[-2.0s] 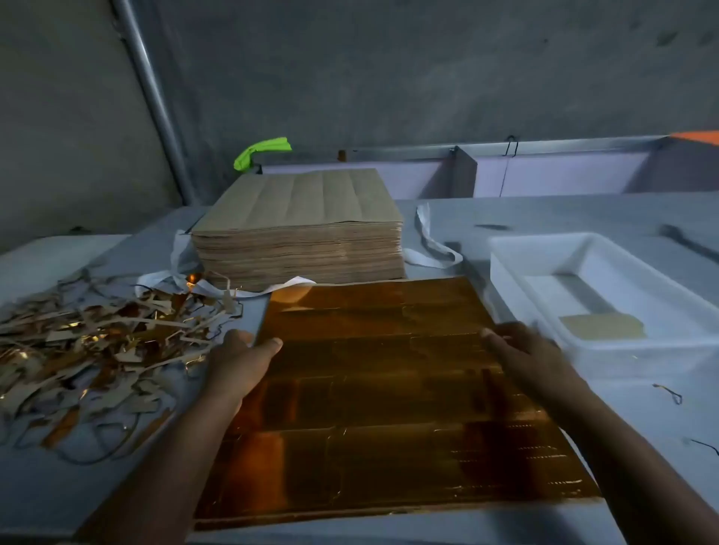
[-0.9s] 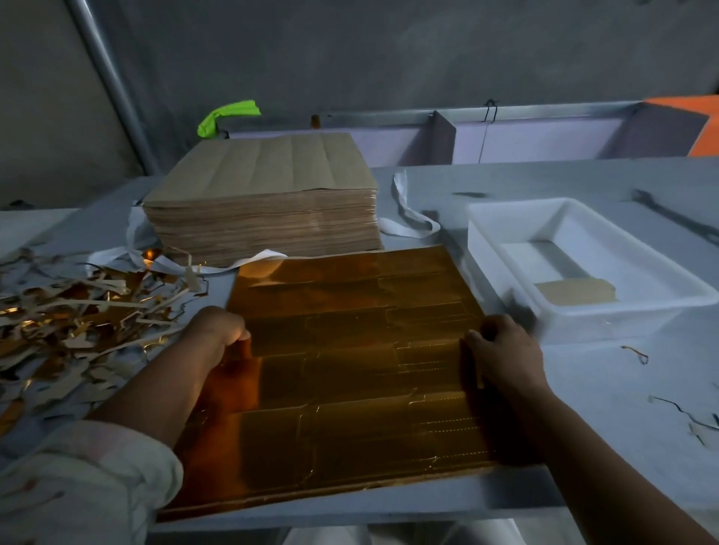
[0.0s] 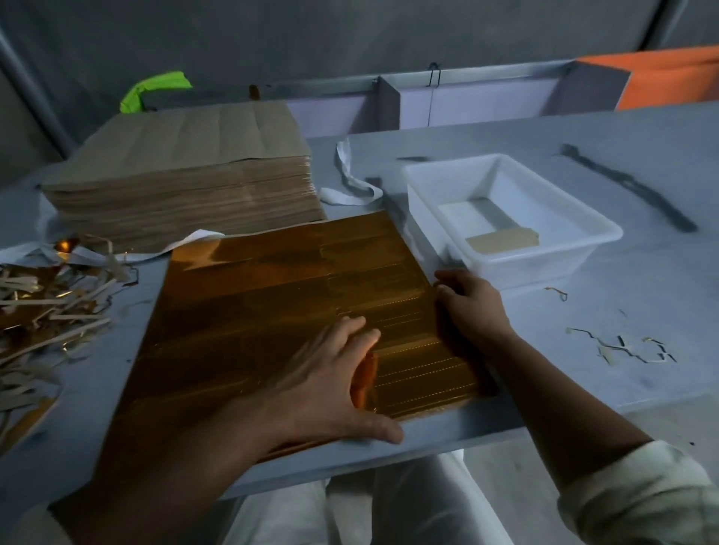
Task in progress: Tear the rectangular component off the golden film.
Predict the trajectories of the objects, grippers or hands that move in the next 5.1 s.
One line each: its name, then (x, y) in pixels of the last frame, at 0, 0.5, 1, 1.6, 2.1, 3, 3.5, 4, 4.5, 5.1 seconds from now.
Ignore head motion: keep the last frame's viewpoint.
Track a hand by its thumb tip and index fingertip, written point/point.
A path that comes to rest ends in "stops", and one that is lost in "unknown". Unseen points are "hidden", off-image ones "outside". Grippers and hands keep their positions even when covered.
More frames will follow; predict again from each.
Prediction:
large golden film sheet: (294, 328) (293, 329) (297, 327) (296, 323) (300, 324) (301, 318) (305, 312) (307, 309) (300, 318) (300, 320)
rectangular golden film piece: (399, 324) (399, 324) (399, 324) (399, 324) (399, 324) (399, 324) (404, 316) (386, 297) (407, 318) (409, 322)
left hand: (399, 439)/(382, 325) (418, 433)/(399, 330) (387, 329)/(371, 286) (371, 326)/(354, 286) (391, 302)/(407, 263) (402, 293)/(432, 276) (414, 250)/(418, 256) (393, 233)/(402, 225) (363, 383)/(333, 296) (366, 397)/(336, 304)
right hand: (440, 283)/(434, 270) (446, 281)/(437, 270) (447, 284)/(438, 290) (443, 284)/(431, 294) (442, 281)/(431, 293) (442, 282)/(432, 285) (449, 262)/(434, 285) (424, 230)/(390, 265) (405, 286)/(411, 297) (422, 296)/(425, 303)

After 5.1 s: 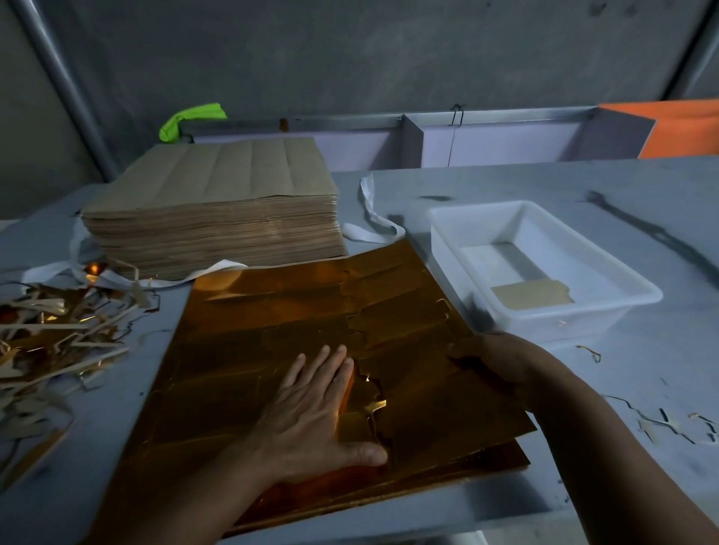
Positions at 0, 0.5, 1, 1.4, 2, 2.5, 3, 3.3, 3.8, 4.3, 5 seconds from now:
rectangular golden film piece: (427, 369) (431, 386) (427, 393) (429, 392) (450, 387) (445, 378) (431, 387) (426, 388) (423, 398) (414, 341) (441, 370)
rectangular golden film piece: (404, 319) (409, 334) (405, 333) (403, 326) (403, 321) (401, 324) (400, 337) stops
left hand: (383, 459)/(355, 351) (383, 460)/(355, 350) (384, 459)/(356, 349) (382, 458)/(355, 349) (383, 459)/(354, 350) (383, 458)/(354, 351) (347, 335)/(350, 348) (369, 338)/(367, 356) (373, 360)/(372, 357) (351, 364)/(359, 374) (375, 348)/(367, 344)
right hand: (445, 349)/(447, 355) (446, 350)/(444, 356) (439, 348)/(443, 372) (450, 347)/(453, 373) (465, 328)/(465, 349) (457, 331)/(460, 354) (445, 333)/(440, 354) (441, 326)/(438, 346) (442, 329)/(434, 346) (457, 330)/(446, 354) (440, 329)/(433, 346)

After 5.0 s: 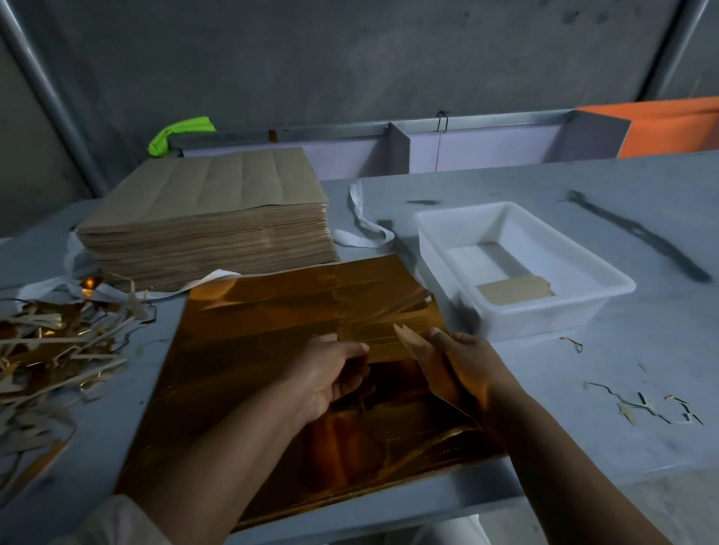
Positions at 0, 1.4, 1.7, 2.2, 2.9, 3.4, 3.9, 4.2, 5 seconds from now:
rectangular golden film piece: (430, 365) (414, 393) (423, 383) (424, 363) (384, 368) (382, 372) (371, 347) (374, 346) (390, 350)
left hand: (367, 347)/(359, 344) (345, 350)/(341, 348) (350, 352)/(344, 351) (343, 348)/(343, 350) (348, 354)/(362, 348) (368, 343)/(359, 342) (337, 346)/(332, 343) (341, 346)/(336, 346) (360, 341)/(358, 344)
right hand: (428, 327)/(422, 343) (435, 327)/(423, 339) (433, 326)/(426, 339) (443, 323)/(433, 337) (443, 326)/(436, 345) (438, 325)/(433, 342) (444, 325)/(440, 348) (444, 311)/(454, 334) (416, 342)/(417, 341)

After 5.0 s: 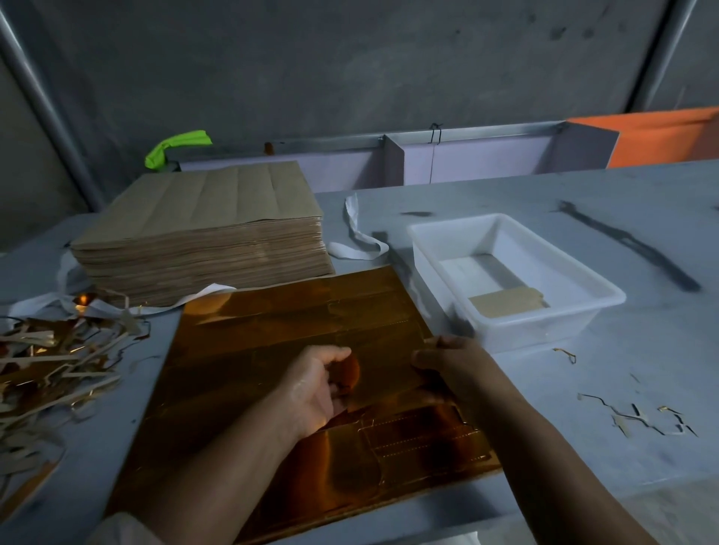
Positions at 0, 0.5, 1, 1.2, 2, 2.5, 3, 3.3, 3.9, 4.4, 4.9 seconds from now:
rectangular golden film piece: (384, 364) (389, 373) (395, 374) (394, 374) (390, 344) (344, 334) (289, 331) (287, 332) (273, 338) (292, 340) (296, 335)
rectangular golden film piece: (381, 339) (381, 339) (381, 339) (381, 339) (381, 339) (381, 339) (381, 339) (367, 334) (354, 327) (348, 319) (356, 302)
left hand: (355, 356)/(352, 359) (352, 353)/(353, 363) (365, 351)/(356, 359) (362, 351)/(352, 358) (364, 351)/(355, 343) (320, 340)/(303, 329) (265, 339)/(257, 332) (262, 342)/(245, 332) (250, 343)/(218, 327) (268, 346)/(252, 317) (269, 344)/(254, 320)
right hand: (410, 356)/(412, 355) (415, 359)/(417, 359) (419, 360)/(423, 360) (418, 361)/(420, 363) (418, 338)/(426, 352) (418, 325)/(421, 347) (380, 350)/(386, 326) (365, 355)/(370, 337) (370, 347)/(367, 338) (382, 337)/(384, 344) (399, 326)/(400, 329)

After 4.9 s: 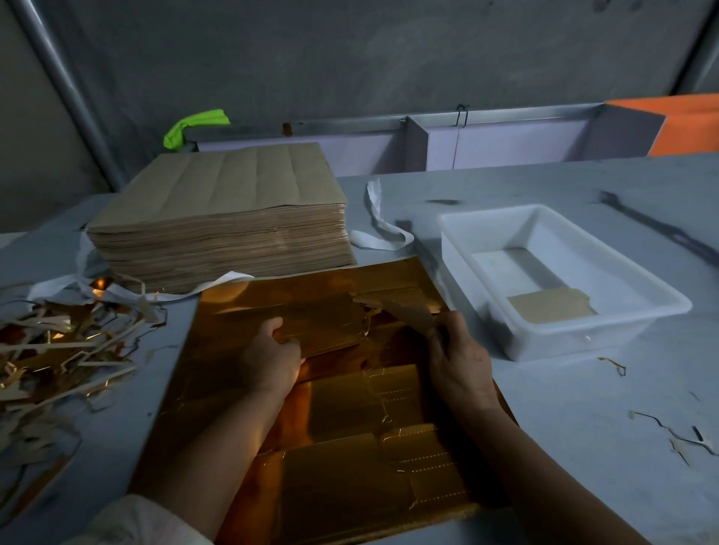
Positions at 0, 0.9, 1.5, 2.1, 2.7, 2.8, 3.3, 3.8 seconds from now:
rectangular golden film piece: (317, 329) (338, 327) (399, 314) (402, 311) (389, 324) (390, 324) (388, 330) (389, 332)
rectangular golden film piece: (401, 311) (439, 301) (428, 303) (426, 316) (410, 330) (411, 331) (403, 334) (402, 335)
left hand: (289, 338)/(273, 312) (309, 322)/(327, 313) (409, 304)/(403, 303) (387, 313)/(371, 261) (371, 328)/(384, 310) (373, 328)/(385, 311) (361, 333)/(372, 318) (360, 335)/(371, 326)
right hand: (430, 326)/(431, 329) (450, 315)/(441, 314) (424, 328)/(414, 311) (465, 313)/(465, 296) (452, 307)/(446, 324) (454, 307)/(447, 323) (451, 299)/(439, 325) (434, 295)/(434, 314)

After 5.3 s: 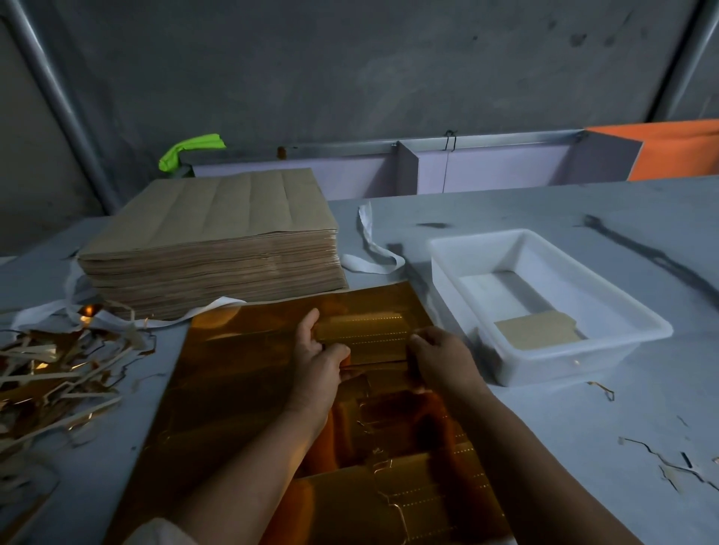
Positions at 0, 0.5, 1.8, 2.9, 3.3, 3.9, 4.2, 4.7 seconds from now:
rectangular golden film piece: (362, 340) (348, 353) (327, 363) (304, 353) hidden hidden hidden hidden
rectangular golden film piece: (367, 351) (355, 355) (332, 368) (307, 357) hidden hidden hidden hidden
left hand: (347, 346)/(321, 306) (318, 347)/(305, 318) (307, 356)/(291, 332) (332, 340)/(330, 309) (334, 340)/(334, 316) (345, 337)/(339, 318) (358, 350)/(348, 321) (365, 343)/(350, 327)
right hand: (413, 334)/(405, 340) (397, 359)/(393, 358) (393, 348)/(388, 358) (373, 342)/(377, 337) (371, 341)/(377, 336) (372, 341)/(378, 342) (377, 337)/(381, 341) (392, 333)/(399, 329)

